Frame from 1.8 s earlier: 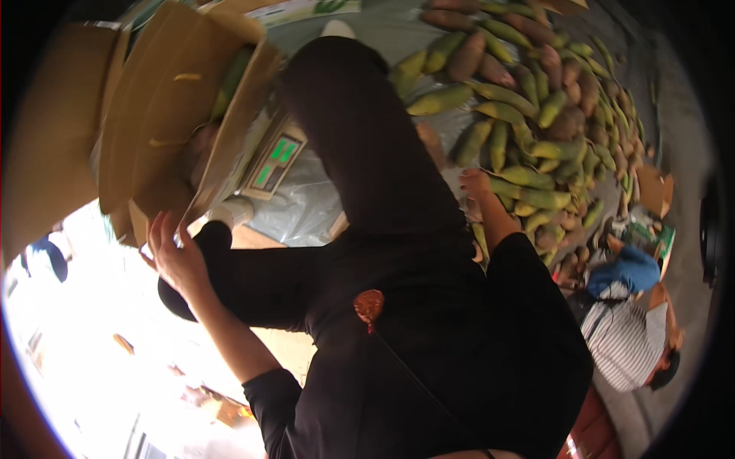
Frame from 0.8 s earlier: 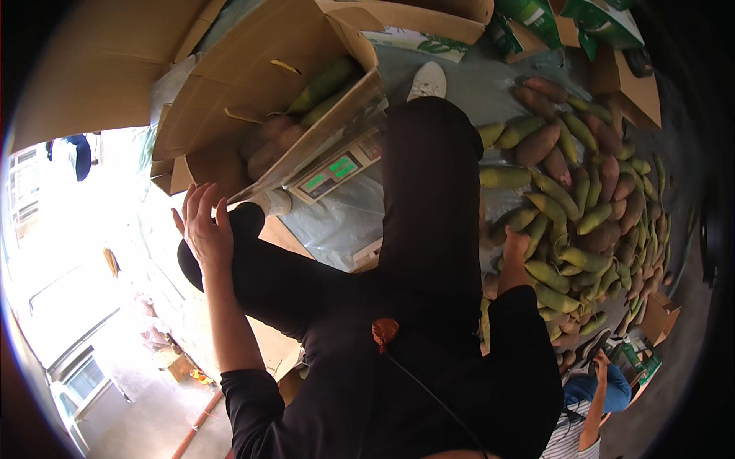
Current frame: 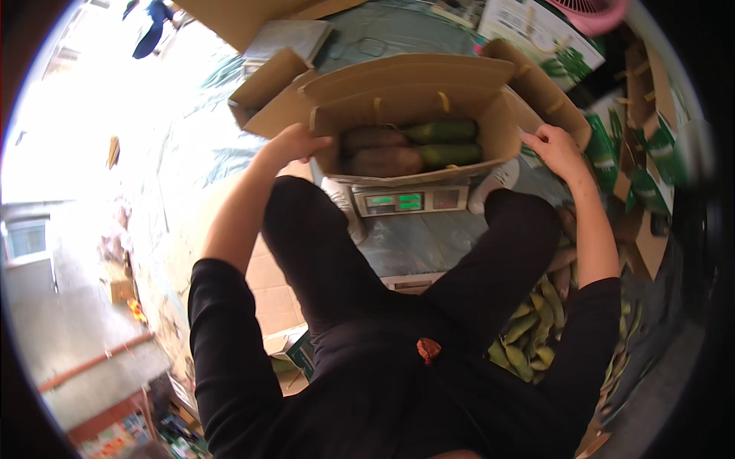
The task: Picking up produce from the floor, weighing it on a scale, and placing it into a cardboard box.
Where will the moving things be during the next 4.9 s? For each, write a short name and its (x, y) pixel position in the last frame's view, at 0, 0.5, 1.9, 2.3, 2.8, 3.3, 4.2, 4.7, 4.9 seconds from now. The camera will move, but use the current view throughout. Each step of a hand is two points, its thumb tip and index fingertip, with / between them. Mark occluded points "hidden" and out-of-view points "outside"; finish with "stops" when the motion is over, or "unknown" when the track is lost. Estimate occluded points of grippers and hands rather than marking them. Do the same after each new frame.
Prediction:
cardboard gift box with yellow handles: (408, 124) (390, 123) (250, 334) (227, 328) (249, 326) (245, 330) hidden hidden hidden
left hand: (331, 142)/(306, 157) (322, 134)/(308, 147) (223, 354)/(220, 355) (274, 290)/(270, 285) (302, 298)/(295, 293) (312, 322)/(304, 298) (304, 216)/(298, 212) (312, 221)/(319, 225) (305, 219)/(312, 222)
right hand: (525, 137)/(541, 144) (503, 108)/(517, 112) (271, 313)/(281, 302) (258, 188)/(261, 182) (572, 173)/(568, 167) (594, 215)/(590, 206) (617, 189)/(616, 184) (640, 137)/(642, 136) (642, 129)/(643, 132)

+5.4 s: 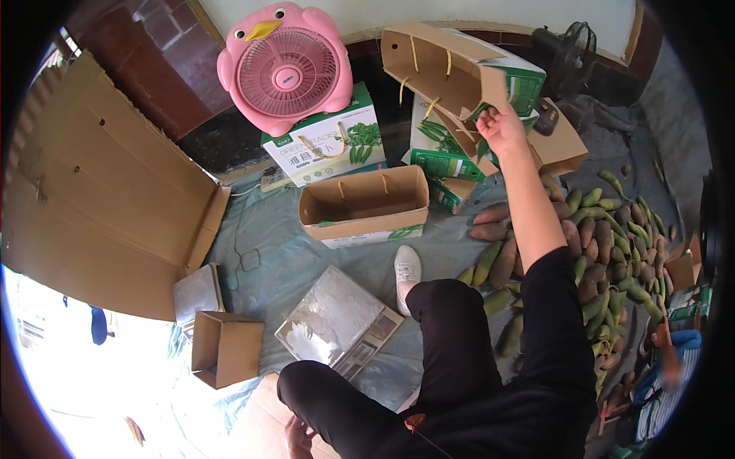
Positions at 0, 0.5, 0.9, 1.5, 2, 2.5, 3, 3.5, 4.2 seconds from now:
cardboard gift box with yellow handles: (462, 78) (457, 139) (334, 268) (299, 326) (308, 329) (312, 331) (313, 321) stops
left hand: (300, 415)/(304, 413) (266, 386)/(259, 377) (291, 364)/(267, 335) (296, 373)/(295, 366) (314, 367)/(311, 357) (310, 354)/(281, 337) (310, 365)/(300, 354) (311, 363)/(304, 358) (309, 368)/(304, 364)
right hand: (495, 95)/(495, 101) (577, 173)/(568, 166) (500, 241)/(479, 232) (360, 253)/(357, 254) (360, 309)/(348, 310) (342, 287)/(328, 275) (502, 278)/(501, 267) (521, 346)/(527, 341) (507, 348)/(519, 341)

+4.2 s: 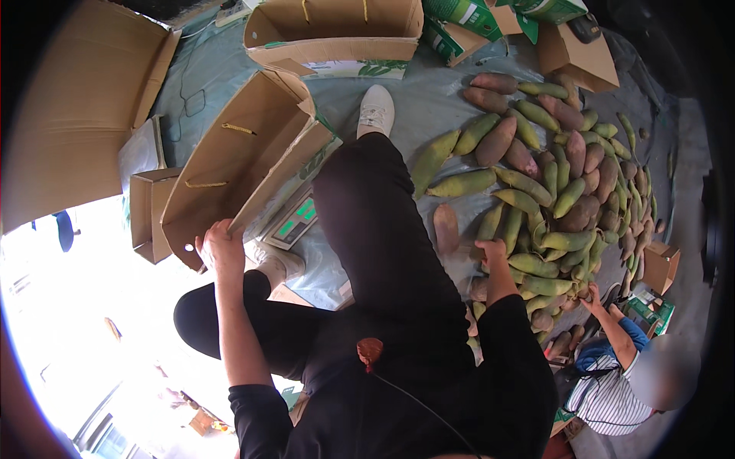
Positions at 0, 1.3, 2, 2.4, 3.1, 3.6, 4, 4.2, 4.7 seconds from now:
cardboard gift box with yellow handles: (247, 166) (241, 182) (240, 171) (247, 176) (247, 169) (244, 171) (245, 174) (244, 177) (243, 180)
green radish: (490, 225) (212, 170) hidden hidden hidden (302, 164) stops
green radish: (462, 184) (462, 184) (462, 184) (462, 184) (459, 184) (465, 154) (471, 109) (392, 46) (239, 178)
left hand: (240, 229)/(236, 224) (242, 226)/(248, 220) (243, 229)/(240, 223) (240, 232)/(236, 225) (242, 236)/(239, 230) (242, 237)/(244, 231) (246, 236)/(251, 227) stops
right hand: (477, 241)/(490, 238) (271, 131)/(236, 125) (272, 162)/(267, 153) (382, 57)/(370, 35) (463, 186)/(459, 178) (472, 187)/(469, 171) (474, 122)/(484, 93) (419, 69)/(421, 20) (272, 169)/(248, 157)

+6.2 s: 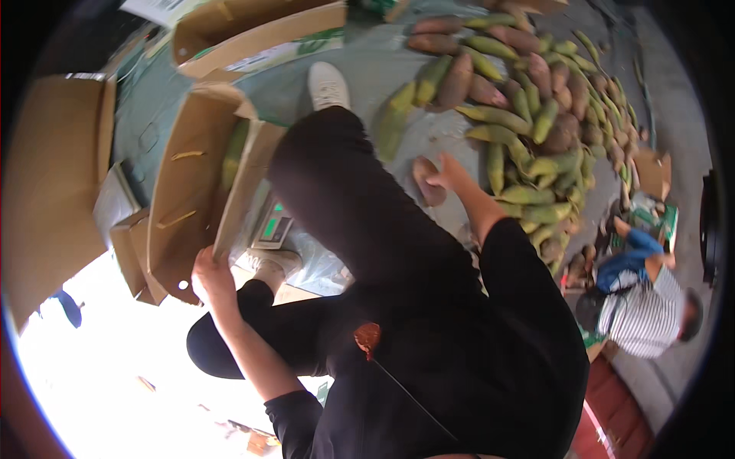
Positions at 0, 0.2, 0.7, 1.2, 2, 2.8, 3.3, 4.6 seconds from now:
cardboard gift box with yellow handles: (209, 189) (217, 184) (211, 191) (212, 193) (211, 172) (214, 185) (215, 185) (211, 196)
reddish-brown sweet potato: (428, 181) (433, 172) (433, 138) (428, 78) (222, 204) stops
large green radish: (394, 119) (394, 119) (394, 119) (394, 119) (394, 119) (394, 119) (399, 109) (280, 42)
left hand: (225, 252)/(218, 245) (228, 252)/(225, 246) (229, 254)/(231, 243) (233, 250)/(237, 244) (231, 249)/(235, 244) (226, 252)/(221, 248) (229, 255)/(227, 250) (235, 254)/(239, 246)
right hand: (433, 177)/(442, 152) (426, 186)/(440, 162) (433, 160)/(439, 159) (423, 80)/(438, 45) (206, 212)/(214, 188) (419, 86)/(422, 78) (407, 117)/(395, 112) (351, 40)/outside

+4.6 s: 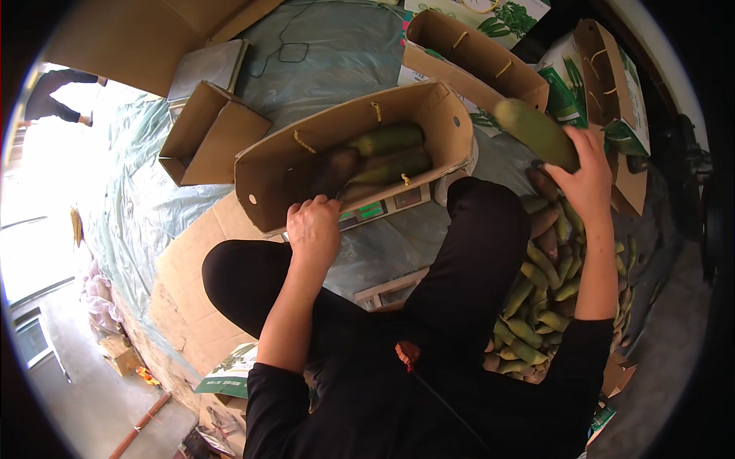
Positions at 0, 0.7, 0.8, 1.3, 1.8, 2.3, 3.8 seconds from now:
large green radish: (536, 134) (371, 168) (370, 172) (337, 163) (316, 185) (355, 184) (355, 184)
left hand: (327, 216)/(334, 213) (335, 223)/(340, 222) (335, 224)/(340, 222) (337, 221)/(340, 221) (332, 215)/(335, 217) (328, 207)/(327, 202) (321, 211)/(320, 201)
right hand: (554, 167)/(565, 131) (373, 168)/(367, 162) (376, 175)/(369, 169) (360, 166)/(353, 151) (341, 186)/(337, 177) (458, 136)/(453, 102) (517, 309)/(518, 311)

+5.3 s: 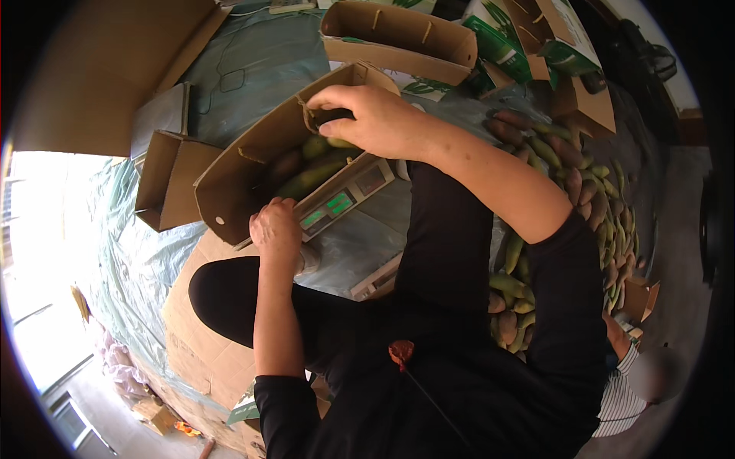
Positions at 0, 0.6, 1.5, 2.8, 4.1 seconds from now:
cardboard gift box with yellow handles: (293, 155) (283, 147) (283, 140) (298, 151) (288, 144)
green radish: (345, 135) hidden hidden (334, 149) hidden
green radish: hidden (550, 291) (551, 297) (518, 168) (317, 135)
left hand: (287, 215)/(294, 209) (279, 210)/(275, 202) (274, 207)/(266, 198) (288, 211)/(290, 206) (284, 207)/(275, 199)
right hand: (330, 119)/(325, 103) (474, 209)/(473, 207) (530, 289)/(524, 296) (512, 212)/(521, 187) (515, 265)/(518, 260)

